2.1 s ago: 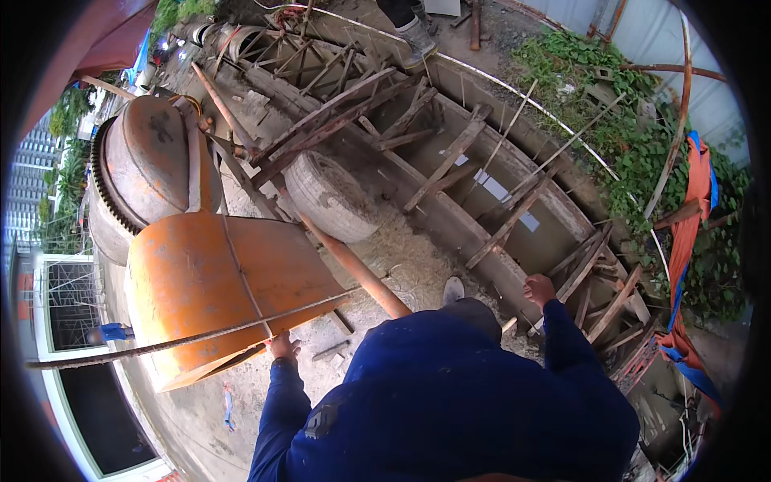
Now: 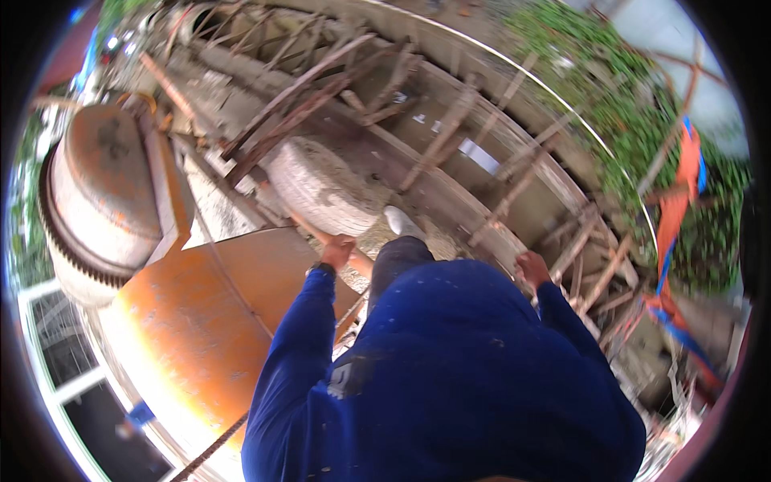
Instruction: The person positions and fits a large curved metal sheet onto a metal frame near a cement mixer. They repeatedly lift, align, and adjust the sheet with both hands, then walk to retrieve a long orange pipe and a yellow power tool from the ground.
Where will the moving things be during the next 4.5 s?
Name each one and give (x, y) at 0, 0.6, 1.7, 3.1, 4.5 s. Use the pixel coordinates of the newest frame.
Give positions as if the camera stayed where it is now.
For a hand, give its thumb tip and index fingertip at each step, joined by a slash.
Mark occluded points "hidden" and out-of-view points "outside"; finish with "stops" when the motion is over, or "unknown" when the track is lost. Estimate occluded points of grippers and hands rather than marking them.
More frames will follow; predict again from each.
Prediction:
left hand: (346, 245)/(347, 243) (315, 209)/(320, 208) (311, 195)/(290, 204) (319, 200)/(291, 212) (326, 204)/(298, 216)
right hand: (510, 257)/(509, 257) (502, 200)/(501, 203) (455, 108)/(455, 111) (470, 82)/(472, 87) (404, 31)/(406, 33)

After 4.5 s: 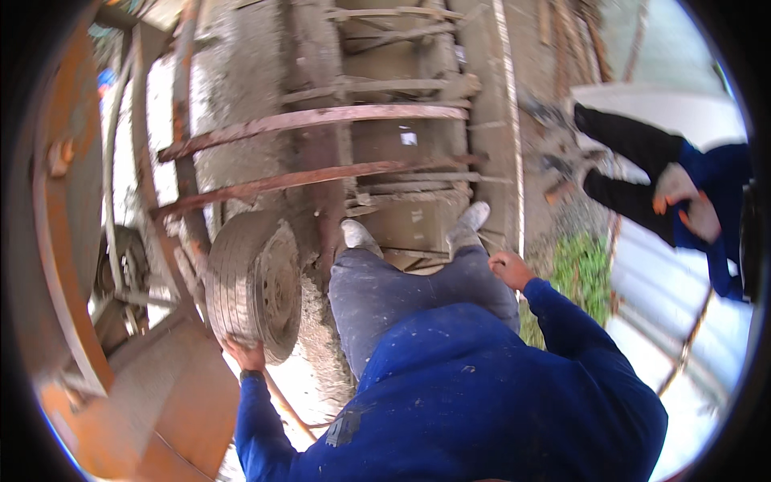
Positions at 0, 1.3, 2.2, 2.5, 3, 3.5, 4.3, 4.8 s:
dark reddish-brown wooden beam: (316, 176) (284, 187) (287, 197) (284, 202) (286, 197) (312, 192) (286, 196) (317, 196)
left hand: (258, 343)/(225, 333) (306, 178)/(302, 184) (303, 186)/(298, 200) (298, 193)/(294, 201) (294, 193)/(290, 204) (280, 206)/(282, 204) (307, 198)/(303, 197) (298, 210)/(297, 209)
right hand: (494, 265)/(492, 267) (475, 282)/(479, 278) (481, 283)/(484, 279) (480, 283)/(483, 279) (480, 280)/(483, 278) (473, 281)/(476, 278) (470, 287)/(474, 286) (473, 277)/(477, 276)

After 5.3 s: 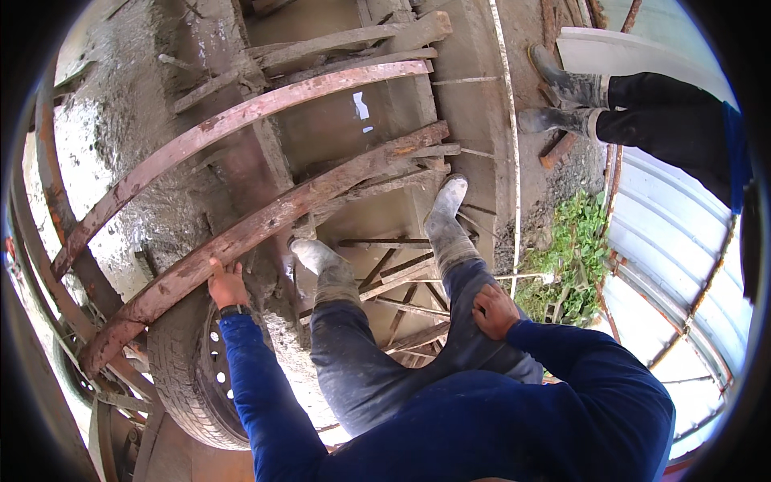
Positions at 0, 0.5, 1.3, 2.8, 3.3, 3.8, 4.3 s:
dark reddish-brown wooden beam: (275, 216) (279, 213) (220, 316) stops
left hand: (209, 259)/(218, 254) (206, 262)/(213, 258) (229, 275)/(232, 275) (260, 366)/(249, 347) (279, 361)/(272, 347) (273, 363)/(267, 351) (243, 365)/(236, 347)
right hand: (477, 312)/(480, 308) (484, 306)/(486, 302) (497, 296)/(502, 293) (558, 183)/(551, 181) (563, 193)/(556, 192) (563, 217)/(556, 215) (578, 216)/(572, 208)

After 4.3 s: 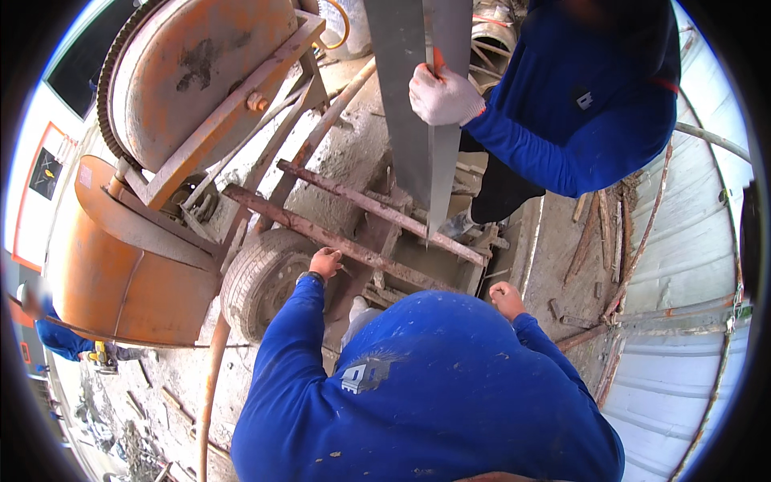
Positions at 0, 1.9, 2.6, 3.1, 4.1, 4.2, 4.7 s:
large folded dark metal sheet: (419, 102) (416, 182) (412, 201) (393, 203) (379, 227) (370, 226) (364, 225)
left hand: (339, 250)/(338, 250) (398, 266)/(398, 260) (403, 276)/(401, 274) (397, 275)/(393, 272) (343, 279)/(340, 274) (340, 276)/(337, 272) (337, 267)/(336, 266)
right hand: (491, 291)/(492, 291) (462, 304)/(471, 301) (437, 315)/(441, 315) (442, 306)/(441, 309) (416, 308)/(418, 307) (415, 312)/(418, 310) (413, 304)/(412, 309)

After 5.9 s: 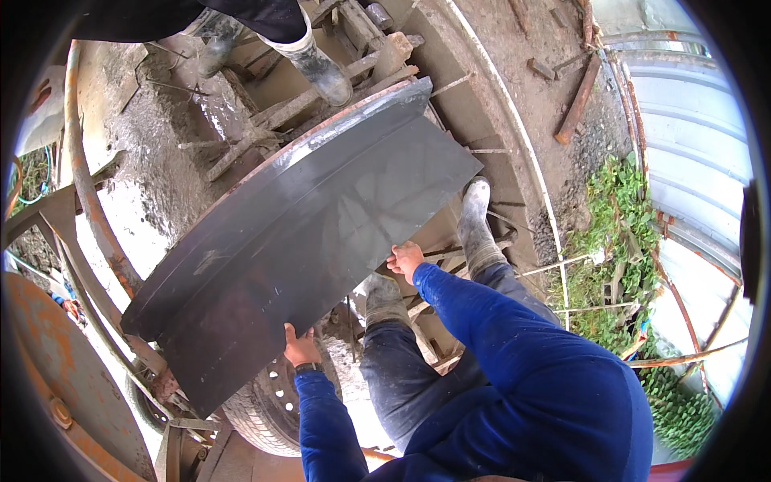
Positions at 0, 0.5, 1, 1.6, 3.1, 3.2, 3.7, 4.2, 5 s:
large folded dark metal sheet: (301, 235) (293, 239) (278, 251) (287, 249) (251, 265) (253, 261) (260, 250) (257, 248) (251, 251)
left hand: (284, 324)/(284, 320) (285, 322)/(284, 317) (277, 321)/(272, 316) (287, 324)/(282, 315) (292, 313)/(287, 306) (289, 310)/(287, 303) (286, 307)/(278, 304) (291, 298)/(287, 295) (299, 290)/(297, 288)
right hand: (391, 244)/(392, 249) (400, 240)/(398, 243) (400, 227)/(402, 233) (398, 239)/(402, 241) (402, 230)/(407, 240) (405, 233)/(409, 241) (408, 239)/(411, 240) (424, 217)/(426, 217) (402, 226)/(405, 227)

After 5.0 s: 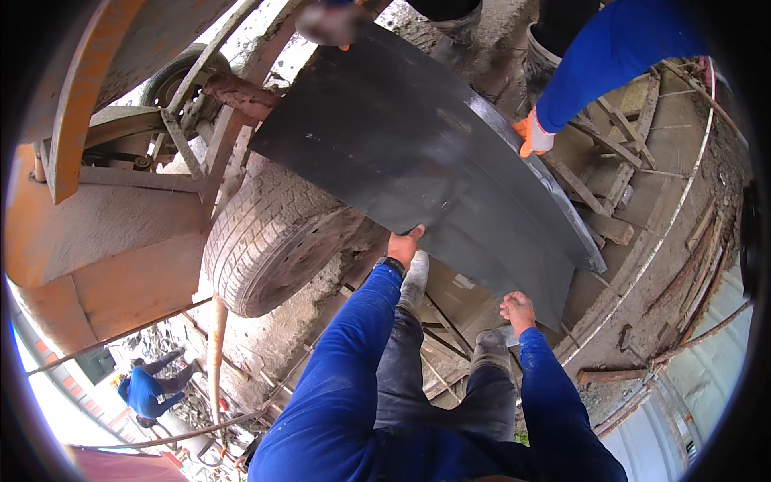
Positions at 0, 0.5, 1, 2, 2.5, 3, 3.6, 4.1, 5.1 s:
pale pink wooden beam: hidden hidden hidden (482, 132) (482, 132) (482, 132) (482, 132) (483, 137) (459, 191)
large folded dark metal sheet: (434, 163) (429, 164) (428, 165) (459, 231) (502, 296) (561, 332) (555, 341) (569, 353) (598, 367)
left hand: (420, 226)/(411, 220) (426, 228)/(419, 218) (433, 240)/(432, 232) (430, 322)/(426, 300) (420, 368)/(428, 349) (536, 361)/(519, 358) (440, 200)/(439, 192) (484, 145)/(496, 127) (448, 188)/(463, 178)
right hand: (505, 295)/(503, 298) (505, 292)/(508, 288) (492, 306)/(501, 285) (518, 338)/(518, 327) (538, 396)/(538, 388) (583, 431)/(585, 429) (578, 473)/(582, 474) outside outside

